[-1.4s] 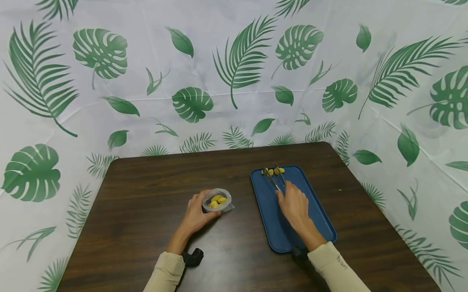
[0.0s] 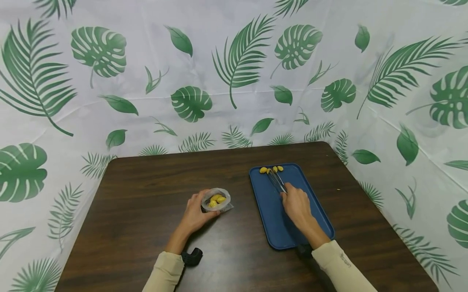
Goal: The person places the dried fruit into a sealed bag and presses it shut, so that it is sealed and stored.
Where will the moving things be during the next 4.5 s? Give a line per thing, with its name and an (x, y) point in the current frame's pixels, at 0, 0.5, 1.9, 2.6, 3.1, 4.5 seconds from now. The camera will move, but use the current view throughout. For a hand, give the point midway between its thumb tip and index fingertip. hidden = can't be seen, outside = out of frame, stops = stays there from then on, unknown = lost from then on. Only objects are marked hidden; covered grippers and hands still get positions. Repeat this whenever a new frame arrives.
metal tongs: (280, 186) (281, 189) (284, 190) (284, 190) (280, 192) (267, 192)
yellow dried fruit: (268, 171) (268, 174) (263, 173) (260, 173) (255, 175) (239, 179)
right hand: (284, 191) (285, 192) (285, 188) (284, 189) (279, 189) (264, 190)

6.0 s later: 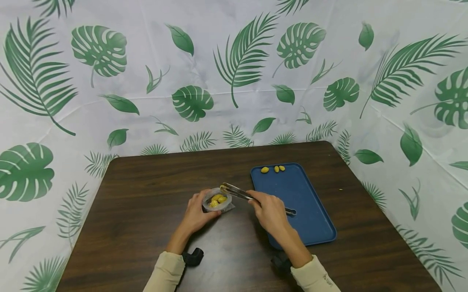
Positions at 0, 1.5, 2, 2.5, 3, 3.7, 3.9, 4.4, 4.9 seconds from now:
metal tongs: (252, 198) (274, 188) (280, 185) (284, 179) stops
right hand: (249, 197) (271, 186) (279, 183) (284, 179) stops

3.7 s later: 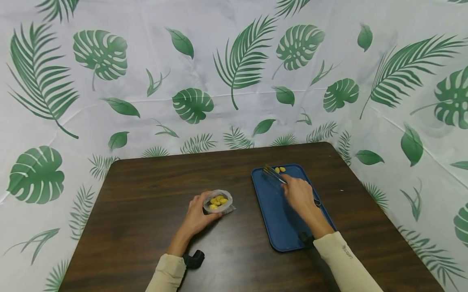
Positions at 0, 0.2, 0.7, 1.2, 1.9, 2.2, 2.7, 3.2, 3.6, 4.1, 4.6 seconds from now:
metal tongs: (284, 181) (285, 179) (287, 180) (287, 183) (280, 187) (278, 188) (275, 190) (271, 191) (268, 192) (264, 195) (260, 199)
yellow dried fruit: (267, 170) (266, 166) (267, 162) (263, 163) (254, 168) (251, 171) (247, 173) (243, 174) (240, 177) (236, 181) (231, 185)
right hand: (283, 180) (285, 177) (286, 177) (285, 180) (277, 184) (276, 186) (273, 188) (269, 189) (267, 191) (263, 194) (258, 197)

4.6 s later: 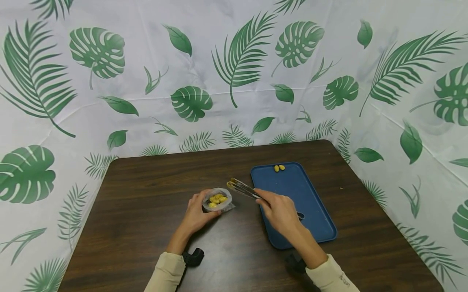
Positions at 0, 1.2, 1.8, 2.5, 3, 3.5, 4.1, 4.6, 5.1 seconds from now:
metal tongs: (259, 197) (252, 203) (249, 206) (252, 199) (262, 195) (271, 194) (278, 193) (282, 189) (291, 183)
yellow dried fruit: (230, 183) (223, 191) (220, 196) (220, 197) hidden hidden hidden hidden hidden
right hand: (257, 196) (249, 202) (245, 205) (252, 199) (261, 195) (269, 194) (277, 191) (281, 187) (290, 180)

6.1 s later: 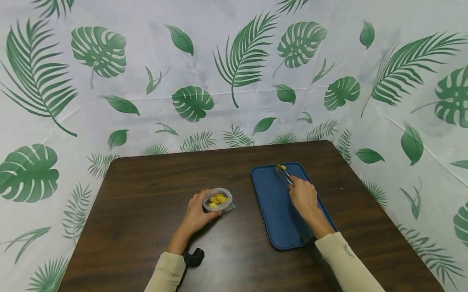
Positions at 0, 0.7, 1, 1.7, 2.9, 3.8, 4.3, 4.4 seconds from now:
metal tongs: (290, 182) (289, 189) (287, 188) (279, 192) (271, 193) (263, 194) (255, 195) (254, 195)
yellow dried fruit: (278, 169) (270, 169) (267, 167) (256, 171) (250, 173) (240, 176) (232, 179) (230, 179)
right hand: (291, 180) (289, 187) (287, 187) (278, 191) (270, 190) (262, 193) (255, 195) (253, 195)

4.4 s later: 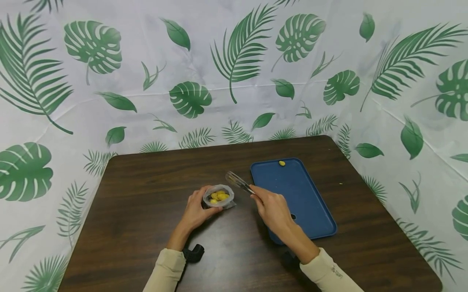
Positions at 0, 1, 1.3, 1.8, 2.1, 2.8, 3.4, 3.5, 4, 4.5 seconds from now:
metal tongs: (253, 191) (242, 195) (244, 194) (262, 187) (272, 188) (287, 182) (295, 178) (296, 177) (294, 175) (294, 174)
yellow dried fruit: (229, 176) (217, 182) hidden hidden hidden hidden hidden hidden hidden hidden
right hand: (252, 192) (240, 194) (242, 193) (262, 186) (271, 186) (287, 179) (296, 176) stops

